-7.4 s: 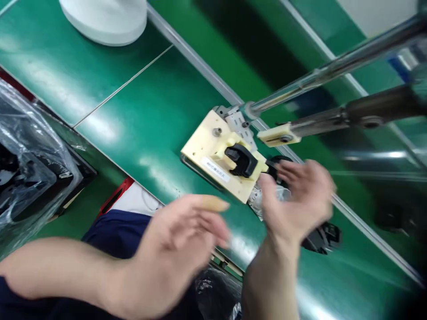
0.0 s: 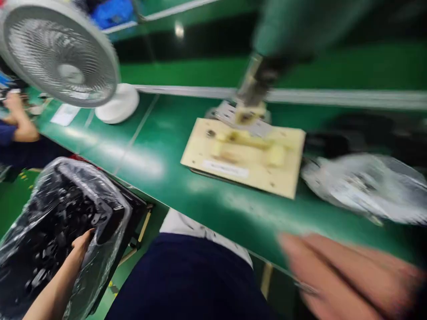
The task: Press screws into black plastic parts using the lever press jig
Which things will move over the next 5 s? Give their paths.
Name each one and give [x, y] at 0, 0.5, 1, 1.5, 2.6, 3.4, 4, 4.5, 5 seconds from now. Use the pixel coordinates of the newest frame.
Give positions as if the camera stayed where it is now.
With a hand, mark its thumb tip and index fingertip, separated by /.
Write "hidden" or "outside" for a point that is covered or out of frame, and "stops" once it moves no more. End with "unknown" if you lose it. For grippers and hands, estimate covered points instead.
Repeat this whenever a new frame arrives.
ribbed black plastic part: hidden hidden [83, 203] [201, 209] [208, 236] [221, 235] [235, 185] [235, 146] [246, 153]
black plastic part with metal pin: hidden hidden [256, 280] [254, 267] [232, 259] [221, 249] [231, 194] [228, 152] [231, 155]

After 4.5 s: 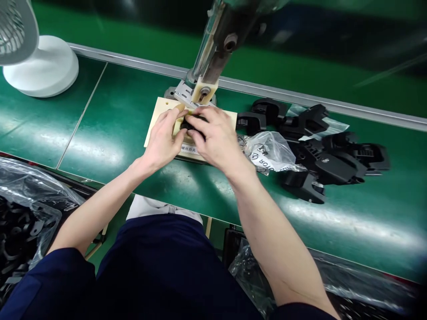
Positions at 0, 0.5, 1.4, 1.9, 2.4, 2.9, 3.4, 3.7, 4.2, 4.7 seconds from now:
small metal screw: hidden hidden hidden hidden hidden [196, 199] [195, 205] [193, 202] [185, 200] [189, 164]
left hand: [186, 127]/[187, 109] [152, 175]/[149, 162] [165, 191]/[166, 178] [185, 197]/[193, 186] [189, 196]/[193, 187] [198, 202]/[192, 190] [195, 197]/[185, 184] [192, 199]/[184, 187] [183, 197]/[180, 183] [179, 172]/[176, 159]
right hand: [188, 128]/[182, 118] [272, 148]/[262, 146] [297, 160]/[294, 155] [291, 155]/[288, 152] [284, 158]/[275, 159] [200, 205]/[194, 197] [201, 207]/[196, 196] [195, 204]/[193, 201] [189, 199]/[188, 204] [197, 166]/[195, 173]

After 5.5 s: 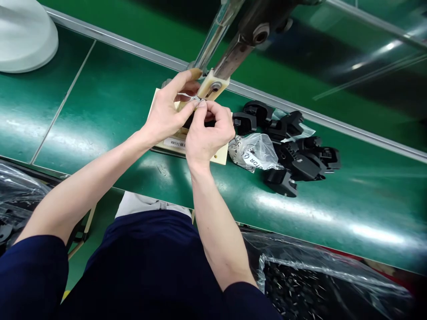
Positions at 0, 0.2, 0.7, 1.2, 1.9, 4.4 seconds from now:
left hand: [199, 98]/[197, 74] [203, 95]/[203, 63] [201, 99]/[205, 58] [202, 97]/[208, 39] [210, 93]/[204, 34] [131, 161]/[133, 153]
right hand: [207, 101]/[199, 104] [210, 99]/[200, 103] [208, 97]/[202, 108] [208, 95]/[206, 105] [209, 94]/[205, 105] [417, 126]/outside

